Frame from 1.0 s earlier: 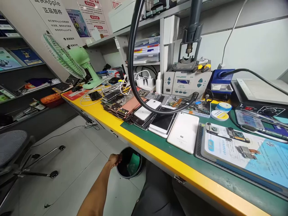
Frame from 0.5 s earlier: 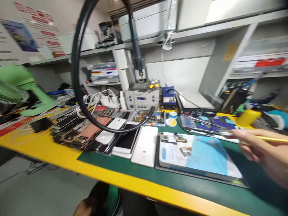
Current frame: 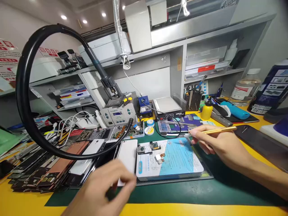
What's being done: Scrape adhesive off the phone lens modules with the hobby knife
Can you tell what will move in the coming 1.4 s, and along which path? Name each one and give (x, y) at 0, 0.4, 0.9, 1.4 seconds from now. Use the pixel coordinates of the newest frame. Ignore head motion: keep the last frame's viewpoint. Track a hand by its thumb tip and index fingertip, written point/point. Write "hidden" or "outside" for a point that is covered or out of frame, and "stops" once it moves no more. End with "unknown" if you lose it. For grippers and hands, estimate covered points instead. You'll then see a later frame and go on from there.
black phone lens module: (143, 149) (148, 146) (154, 142) (162, 140)

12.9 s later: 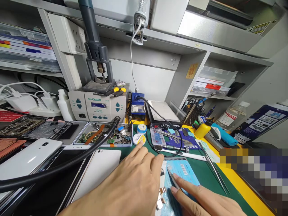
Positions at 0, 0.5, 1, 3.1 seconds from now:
left hand: (160, 192)/(163, 163) (158, 202)/(163, 161) (162, 212)/(163, 164) (166, 215)/(163, 164)

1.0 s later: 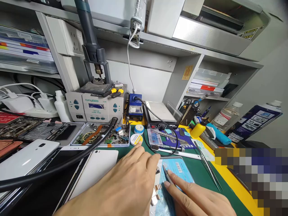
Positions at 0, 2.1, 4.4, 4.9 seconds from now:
left hand: (157, 208)/(159, 163) (160, 211)/(159, 162) outside/(158, 161) outside/(159, 160)

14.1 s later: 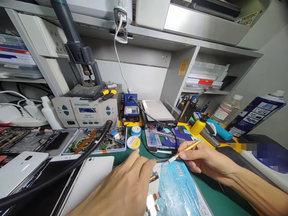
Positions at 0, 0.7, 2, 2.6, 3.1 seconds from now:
gold-handled hobby knife: (182, 152) (175, 150) (175, 148) (173, 148) (170, 149)
left hand: outside/(158, 162) outside/(157, 163) (154, 204)/(156, 161) outside/(154, 163) (157, 209)/(155, 160)
right hand: (178, 154)/(180, 154) (173, 150)/(175, 146) (171, 149)/(176, 144) (170, 151)/(178, 150) (167, 154)/(174, 149)

